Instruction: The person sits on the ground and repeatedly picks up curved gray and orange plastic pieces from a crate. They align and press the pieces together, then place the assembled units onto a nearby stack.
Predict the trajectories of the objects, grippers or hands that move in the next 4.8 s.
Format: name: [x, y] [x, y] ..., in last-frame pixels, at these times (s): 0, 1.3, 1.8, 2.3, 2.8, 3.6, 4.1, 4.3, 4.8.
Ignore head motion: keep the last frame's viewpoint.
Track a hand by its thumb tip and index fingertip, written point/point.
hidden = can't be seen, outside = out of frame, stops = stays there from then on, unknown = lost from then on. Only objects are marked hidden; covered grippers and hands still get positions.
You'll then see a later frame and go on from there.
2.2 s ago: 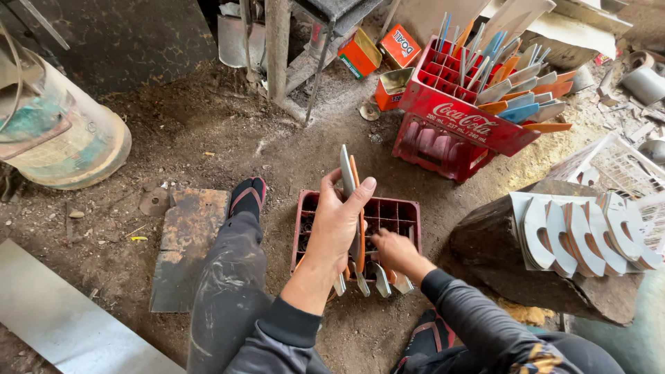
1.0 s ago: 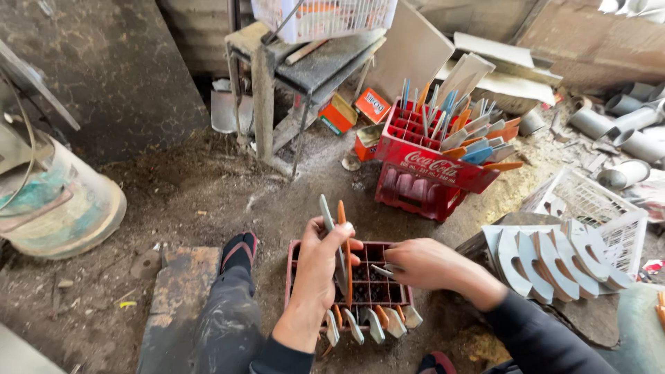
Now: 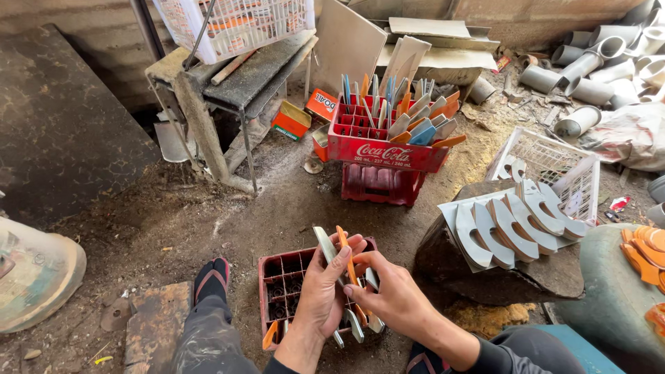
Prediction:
orange and gray curved plastic pieces: [341, 260] [331, 264] [319, 267] [324, 265] [327, 264] [330, 266] [328, 267] [314, 271] [313, 273]
gray curved plastic piece: [371, 283] [354, 296] [367, 300] [368, 299] [368, 299] [372, 297] [372, 296] [368, 300] [367, 303]
left hand: [343, 249]/[344, 234] [323, 247]/[339, 243] [295, 241]/[320, 227] [298, 243]/[329, 227] [303, 242]/[333, 227] [309, 245]/[335, 227] [303, 243]/[334, 229] [286, 240]/[319, 226] [284, 241]/[318, 229]
right hand: [351, 292]/[355, 263] [342, 307]/[341, 259] [343, 312]/[346, 282] [343, 316]/[352, 278] [343, 317]/[352, 277] [357, 318]/[351, 284] [354, 321]/[349, 281] [342, 323]/[348, 274] [345, 321]/[346, 279]

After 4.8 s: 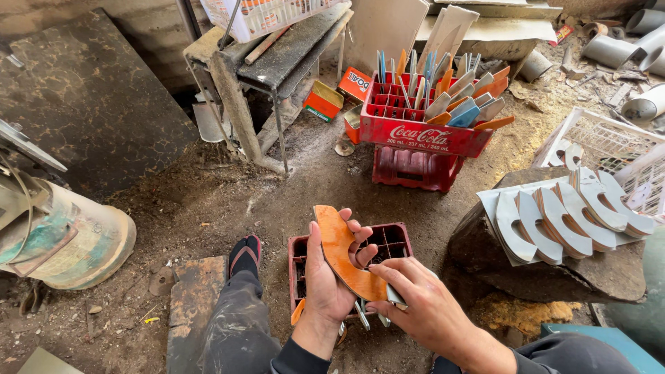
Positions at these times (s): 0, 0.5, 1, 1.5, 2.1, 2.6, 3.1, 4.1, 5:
orange and gray curved plastic pieces: [339, 260] [337, 259] [336, 259] [329, 265] [327, 266] [331, 266] [331, 269] [329, 277] [335, 271]
gray curved plastic piece: [394, 294] [394, 298] [394, 298] [396, 300] [396, 302] [400, 293] [399, 297] [397, 303] [412, 308]
left hand: [310, 226]/[345, 214] [309, 227]/[344, 216] [308, 227]/[342, 215] [301, 227]/[334, 214] [299, 229]/[332, 215] [304, 226]/[340, 218] [304, 228]/[340, 226] [296, 222]/[333, 224] [313, 220]/[341, 215]
right hand: [370, 311]/[373, 268] [367, 316]/[370, 268] [368, 314]/[371, 267] [369, 322]/[374, 272] [367, 324]/[370, 275] [373, 300]/[371, 281] [372, 301]/[370, 287] [374, 299]/[371, 289] [394, 269]/[384, 270]

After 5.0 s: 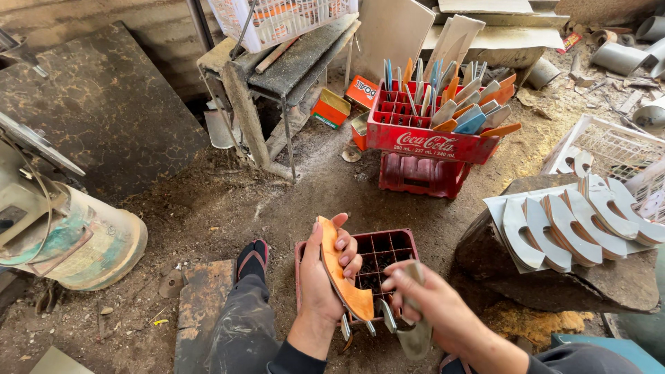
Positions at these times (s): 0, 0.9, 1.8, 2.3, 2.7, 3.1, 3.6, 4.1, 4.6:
orange and gray curved plastic pieces: [339, 274] [402, 299] [356, 272] [353, 266] [365, 268] [363, 273] [358, 270] [362, 277] [364, 279]
gray curved plastic piece: [416, 312] [405, 276] [374, 262] [365, 278] [394, 273] [367, 331] [375, 267] [372, 271] [371, 271]
left hand: [317, 223]/[346, 218] [384, 256]/[403, 255] [332, 233]/[364, 223] [326, 233]/[358, 225] [337, 238]/[367, 228] [332, 239]/[360, 228] [335, 238]/[371, 225] [345, 243]/[375, 234] [348, 245]/[377, 235]
right hand: [398, 273]/[388, 273] [398, 260]/[398, 247] [385, 296]/[395, 270] [372, 318]/[379, 294] [384, 301]/[391, 283] [381, 352]/[388, 335] [384, 306]/[392, 282] [378, 307]/[388, 283] [375, 308]/[385, 288]

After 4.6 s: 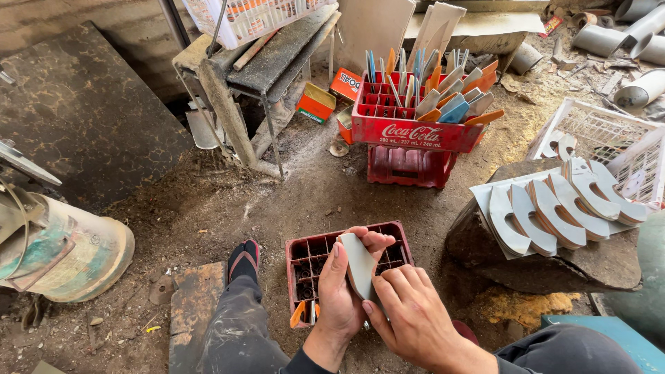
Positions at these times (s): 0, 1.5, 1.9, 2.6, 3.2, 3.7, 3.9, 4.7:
orange and gray curved plastic pieces: [353, 276] [335, 269] [337, 271] [333, 274] [334, 278] stops
gray curved plastic piece: [361, 268] [336, 268] [338, 270] [333, 274] [334, 278] stops
left hand: [335, 243]/[365, 231] [301, 228]/[332, 219] [302, 227]/[334, 219] [302, 227]/[333, 221] [301, 226]/[334, 227] [299, 225]/[334, 226] [300, 225]/[333, 227] [293, 226]/[324, 236]
right hand: [366, 304]/[375, 284] [364, 316]/[367, 274] [365, 322]/[363, 280] stops

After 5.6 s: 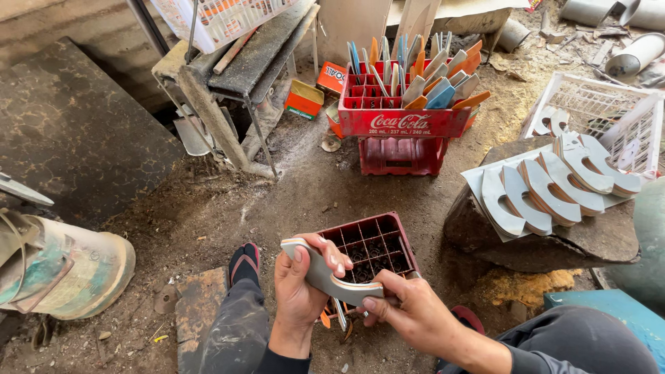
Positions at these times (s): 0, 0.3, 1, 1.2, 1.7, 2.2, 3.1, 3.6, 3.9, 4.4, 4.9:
orange and gray curved plastic pieces: [326, 276] [336, 279] [353, 288] [352, 287] [354, 270] [356, 280] [508, 189] [509, 188] [522, 195] stops
gray curved plastic piece: [324, 278] [334, 281] [354, 290] [353, 288] [354, 269] [356, 280] [508, 188] [509, 186] [522, 195] stops
left hand: [298, 250]/[323, 246] [317, 258]/[339, 250] [335, 228]/[339, 260] [330, 227]/[335, 257] [332, 222]/[338, 246] [335, 223]/[337, 250] [338, 222]/[355, 223] [329, 230]/[343, 231] [308, 237]/[322, 236] [289, 237]/[302, 236] [285, 239]/[297, 238]
right hand: [365, 300]/[372, 303] [371, 286]/[375, 284] [361, 286]/[373, 308] [360, 278]/[368, 304] [354, 278]/[373, 295] [356, 274]/[371, 293] [500, 203]/[521, 198] [500, 202]/[525, 194] [459, 203]/[474, 188] [391, 280]/[405, 277] [396, 273]/[411, 279]

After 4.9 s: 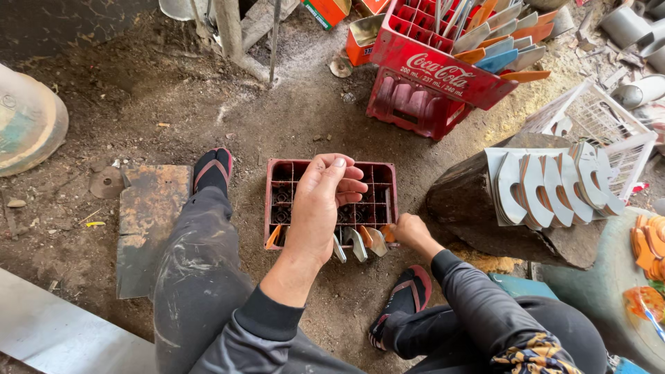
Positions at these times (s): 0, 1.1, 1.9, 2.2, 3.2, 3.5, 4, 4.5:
orange curved plastic piece: [389, 233] [413, 211] [420, 202] [418, 199] [454, 226] [473, 223] [452, 225] [439, 212]
pale gray curved plastic pieces: hidden [410, 202] [391, 198] [386, 193] [382, 196] [387, 213] [391, 212] [402, 218]
left hand: [338, 162]/[350, 165] [411, 167]/[432, 161] [401, 168]/[413, 157] [403, 169]/[419, 160] [389, 173]/[401, 171] [371, 161]/[391, 170] [393, 166]/[408, 172] [418, 182]/[432, 183]
right hand: [388, 226]/[399, 235] [431, 220]/[412, 212] [414, 231]/[428, 217] [411, 234]/[429, 218] [434, 222]/[461, 208] [490, 198]/[486, 189] [460, 210]/[462, 172] [440, 218]/[458, 183]

